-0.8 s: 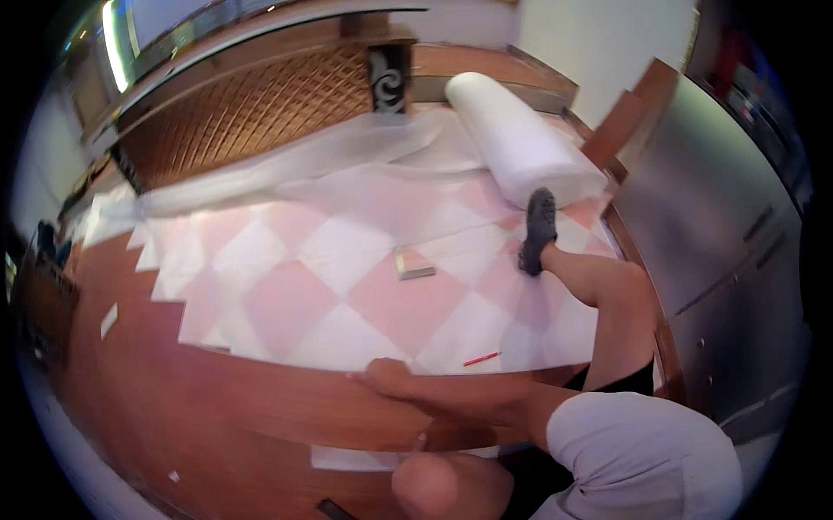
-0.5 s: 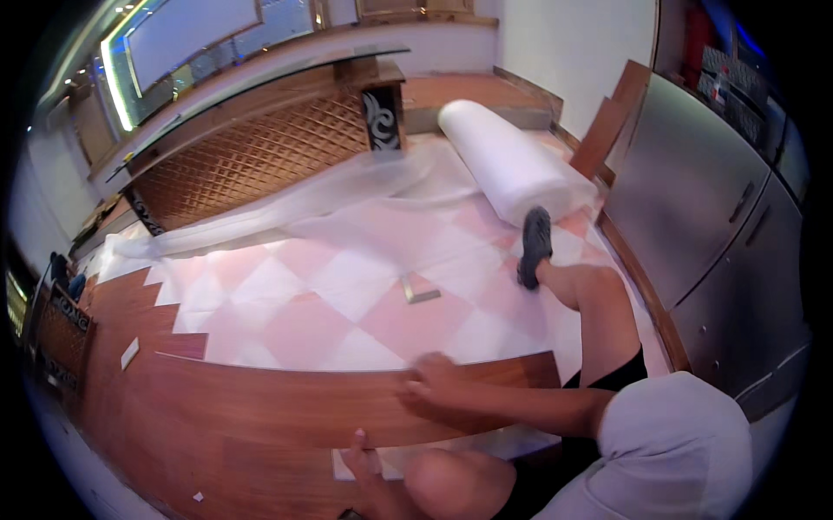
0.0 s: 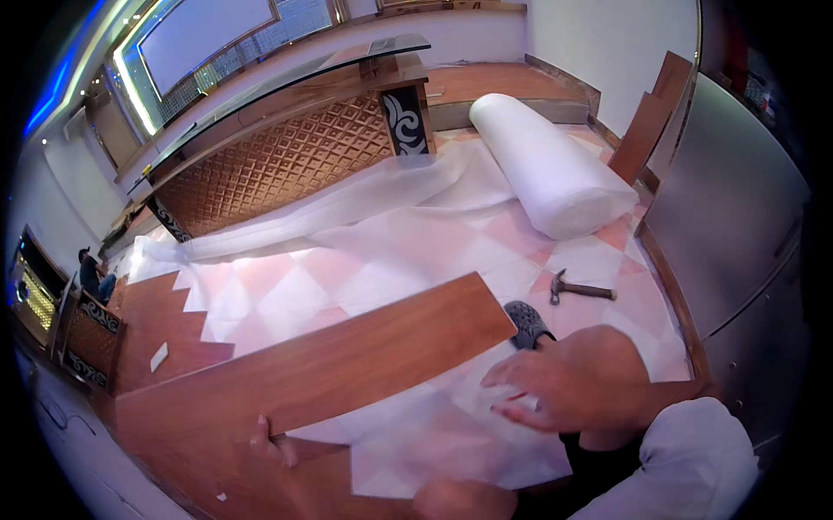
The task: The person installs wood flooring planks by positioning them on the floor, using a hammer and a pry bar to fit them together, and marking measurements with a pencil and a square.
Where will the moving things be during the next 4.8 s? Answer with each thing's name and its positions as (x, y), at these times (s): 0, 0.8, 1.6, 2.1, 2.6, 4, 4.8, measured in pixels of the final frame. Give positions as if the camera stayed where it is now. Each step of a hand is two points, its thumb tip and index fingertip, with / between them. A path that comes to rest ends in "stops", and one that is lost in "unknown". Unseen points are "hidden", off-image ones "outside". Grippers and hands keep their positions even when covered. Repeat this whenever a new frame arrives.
long reddish-brown wood flooring plank: (312, 376) (375, 213) (383, 60) (374, 108) (372, 135) stops
left hand: (263, 417)/(254, 403) (346, 239)/(329, 249) (351, 73)/(349, 73) (375, 337)/(366, 350) (280, 397)/(300, 424) (79, 258)/(84, 264) (44, 169)/(44, 166)
right hand: (510, 407)/(500, 383) (571, 175)/(575, 163) (536, 49)/(540, 61) (523, 73)/(528, 81) (468, 175)/(466, 176) (135, 197)/(139, 199) (135, 221)/(138, 222)

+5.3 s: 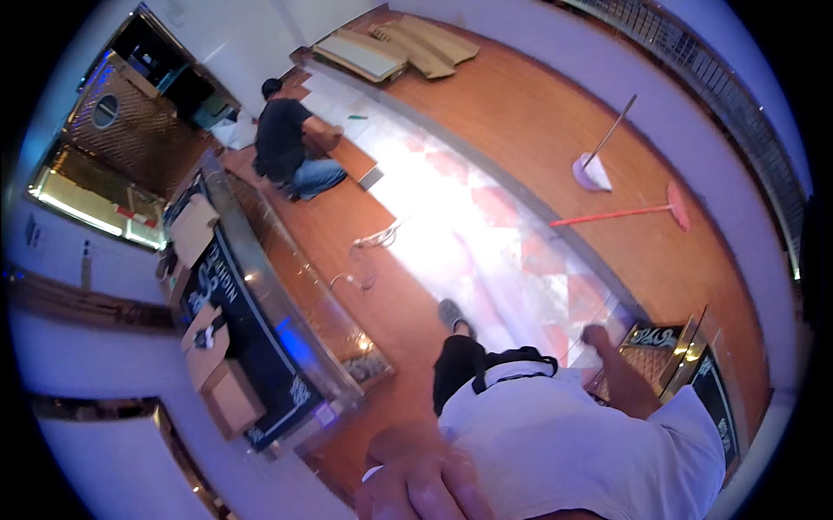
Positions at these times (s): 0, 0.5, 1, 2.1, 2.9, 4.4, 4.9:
left hand: outside (331, 84)/(340, 78) outside (356, 93)/(356, 98) (375, 84)/(373, 89) (388, 104)/(387, 111) (375, 93)/(379, 102)
right hand: (582, 338)/(584, 337) (546, 308)/(546, 308) (533, 145)/(537, 149) (429, 92)/(433, 95) (385, 79)/(393, 76) (404, 89)/(411, 88) (393, 80)/(398, 88)

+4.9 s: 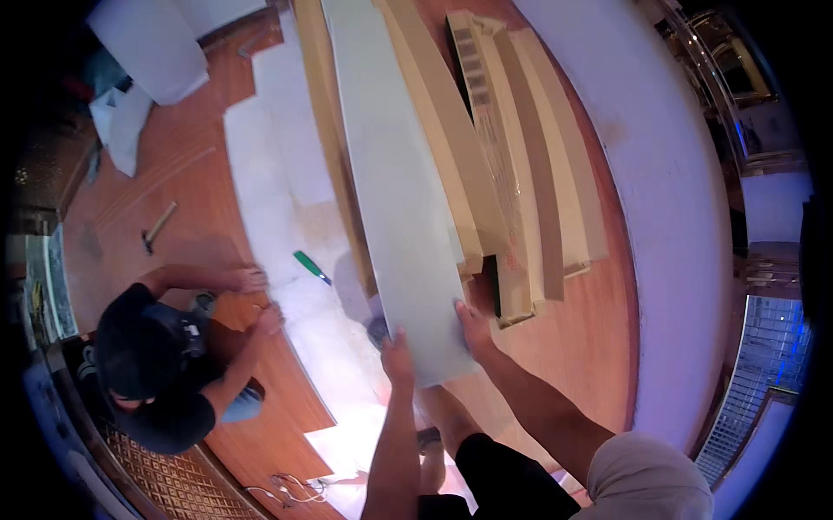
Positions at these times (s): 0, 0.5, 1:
flooring plank with pale grey underside: (398, 182) (392, 409) (368, 442)
left hand: (401, 328)/(399, 338) (369, 496)/(362, 500) outside
right hand: (460, 303)/(455, 319) (443, 463)/(427, 466) (440, 256)/(417, 267)

